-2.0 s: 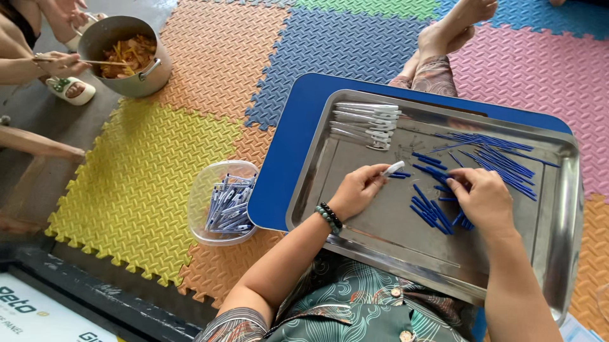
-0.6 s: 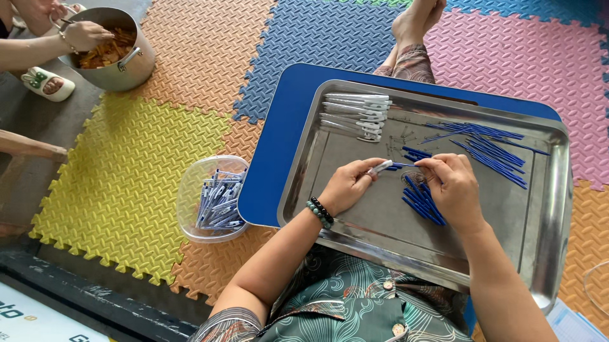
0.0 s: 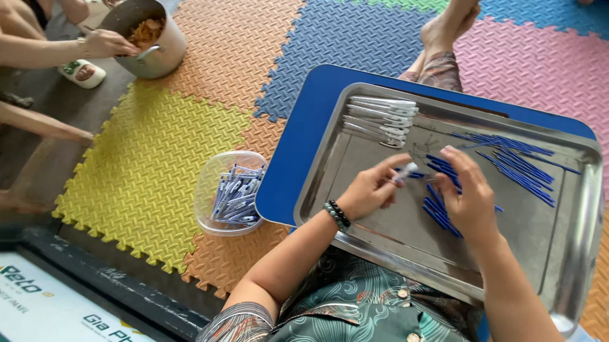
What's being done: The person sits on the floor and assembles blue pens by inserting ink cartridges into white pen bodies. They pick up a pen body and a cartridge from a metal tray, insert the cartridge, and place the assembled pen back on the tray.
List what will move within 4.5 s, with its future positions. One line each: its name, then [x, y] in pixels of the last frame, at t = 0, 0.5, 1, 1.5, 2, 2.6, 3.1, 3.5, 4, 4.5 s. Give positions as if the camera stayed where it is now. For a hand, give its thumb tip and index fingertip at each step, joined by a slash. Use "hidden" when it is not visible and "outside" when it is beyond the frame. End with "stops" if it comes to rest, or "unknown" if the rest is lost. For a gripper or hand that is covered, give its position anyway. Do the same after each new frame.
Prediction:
white pen body: [403, 173] [389, 173] [399, 182] [404, 188] [408, 186] [407, 181] [407, 183] [409, 183] stops
short blue plastic tube: hidden hidden [434, 168] [426, 180] [428, 182] [430, 179] [430, 181] [428, 183] hidden hidden
left hand: [392, 185]/[408, 158] [388, 175]/[401, 150] [394, 193]/[412, 166] [397, 199]/[418, 174] [400, 188]/[415, 177] [394, 185]/[400, 178] stops
right hand: [439, 176]/[443, 155] [454, 175]/[455, 170] [444, 174]/[439, 166] [436, 181]/[430, 177] [440, 183]/[435, 179] [442, 178]/[438, 176] [443, 180]/[440, 180] [435, 181]/[431, 178] [434, 182]/[432, 180] [439, 177]/[435, 199]

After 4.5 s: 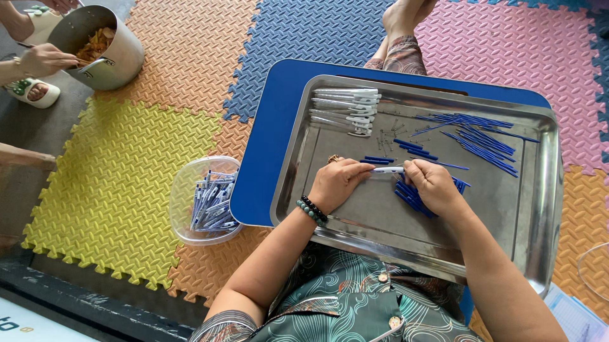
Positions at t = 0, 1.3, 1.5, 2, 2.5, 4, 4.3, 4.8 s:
white pen body: [384, 171] [385, 170] [385, 169] [358, 139] hidden hidden hidden hidden
white pen body: hidden [350, 131] [350, 131] [350, 131] [350, 131] [383, 161] [383, 163] [381, 156]
left hand: [369, 174]/[371, 168] [370, 174]/[372, 169] [370, 174]/[372, 169] [341, 154]/[348, 146] [221, 192]/[218, 186] [363, 170]/[368, 163] [364, 170]/[368, 163] [364, 166]/[374, 159]
right hand: [408, 162]/[407, 183] [404, 163]/[402, 175] [409, 164]/[402, 169] [412, 167]/[413, 163] [408, 156]/[408, 153] [411, 154]/[409, 156] [412, 155]/[410, 157] [447, 162]/[446, 160]

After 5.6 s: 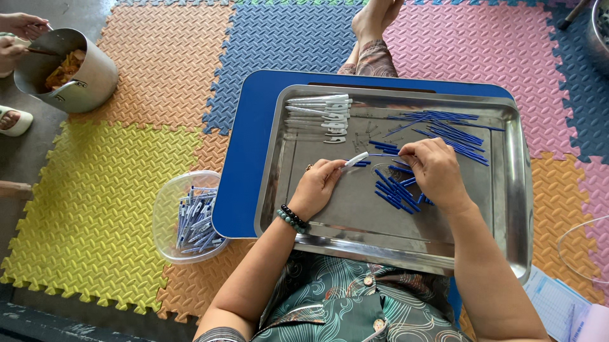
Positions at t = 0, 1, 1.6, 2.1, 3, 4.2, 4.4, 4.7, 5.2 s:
white pen body: [354, 161] [352, 155] [357, 161] [359, 168] [359, 167] [363, 171] stops
short blue plastic tube: hidden [389, 149] [381, 156] [383, 161] [385, 160] hidden hidden hidden hidden
left hand: [339, 170]/[346, 163] [339, 168]/[344, 163] [339, 173]/[347, 165] [343, 176]/[350, 169] [343, 176]/[350, 167] [347, 179]/[352, 172] stops
right hand: [401, 154]/[402, 153] [401, 153]/[402, 152] [396, 154]/[394, 152] [395, 158]/[391, 155] [395, 154]/[395, 153] [382, 164]/[381, 167] [381, 160]/[382, 171] [381, 161]/[383, 172] [382, 158]/[388, 175]

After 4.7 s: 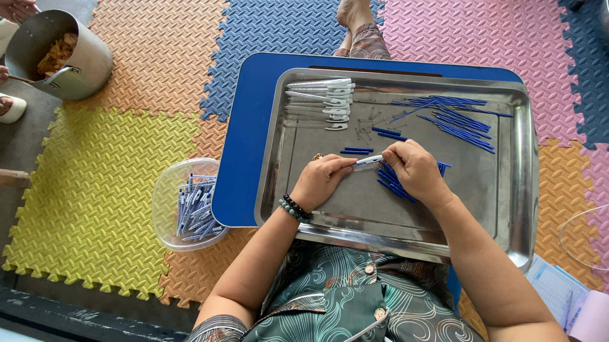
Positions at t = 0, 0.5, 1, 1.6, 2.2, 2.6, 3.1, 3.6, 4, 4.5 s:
white pen body: [328, 126] [328, 126] [328, 126] [328, 126] [331, 129] [364, 151] [365, 156] [353, 143] [356, 148] [359, 151]
thin blue ink cartridge: hidden hidden hidden hidden hidden hidden hidden [443, 128] [419, 128] [380, 147]
left hand: [350, 168]/[356, 162] [352, 170]/[357, 163] [343, 164]/[350, 157] [197, 183]/[192, 177] [321, 133]/[322, 125] [349, 158]/[355, 152] [348, 161]/[355, 155] [343, 156]/[347, 146] [344, 159]/[348, 150] [346, 160]/[350, 152]
right hand: [384, 150]/[386, 162] [386, 146]/[391, 165] [392, 141]/[388, 151] [406, 129]/[404, 125] [405, 138]/[406, 137] [386, 145]/[387, 141] [382, 150]/[380, 146] [448, 133]/[452, 130] [425, 131]/[425, 130] [390, 146]/[390, 143]

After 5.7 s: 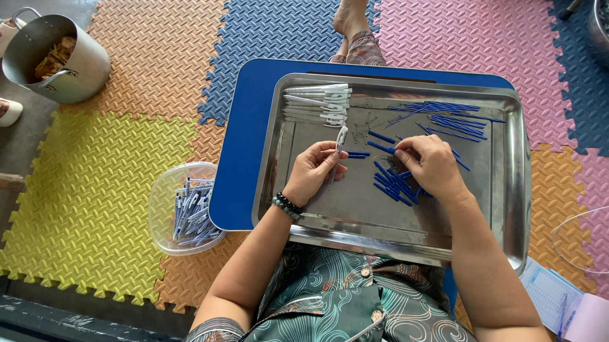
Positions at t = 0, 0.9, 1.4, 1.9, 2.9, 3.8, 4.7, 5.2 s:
white pen body: [339, 145] [360, 162] [362, 163] [359, 161] [362, 159] [366, 158] hidden hidden
left hand: [337, 153]/[339, 146] [347, 168]/[354, 161] [347, 170]/[354, 164] [345, 168]/[352, 162] [342, 165]/[345, 160] [345, 165]/[347, 161] [217, 153]/[213, 144] [318, 126]/[317, 120]
right hand: [397, 152]/[398, 149] [380, 158]/[381, 152] [375, 163]/[378, 157] [387, 155]/[387, 154] [386, 155]/[384, 153] [385, 154]/[384, 152] [402, 145]/[404, 142] [407, 139]/[406, 139]

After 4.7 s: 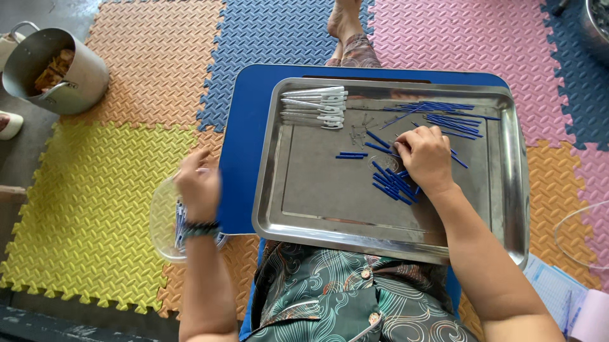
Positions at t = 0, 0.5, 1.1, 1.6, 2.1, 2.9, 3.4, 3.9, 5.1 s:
white pen body: [324, 124] [324, 132] [328, 138] [358, 154] [360, 160] [342, 144] [354, 158] [357, 161] [343, 152]
thin blue ink cartridge: hidden hidden hidden hidden hidden [402, 144] [382, 147] [381, 149] hidden
left hand: [215, 160]/[210, 151] [315, 130]/[313, 124] [315, 139]/[315, 136] [340, 165]/[349, 158] [340, 167]/[350, 161] [334, 158]/[340, 151] [344, 170]/[352, 165] [345, 173]/[351, 167] [337, 163]/[343, 158]
right hand: [398, 145]/[400, 142] [402, 140]/[401, 140] [400, 139]/[398, 138] [381, 150]/[379, 147] [374, 155]/[371, 151] [412, 145]/[412, 143] [389, 145]/[389, 145] [393, 147]/[392, 147] [401, 153]/[402, 151]

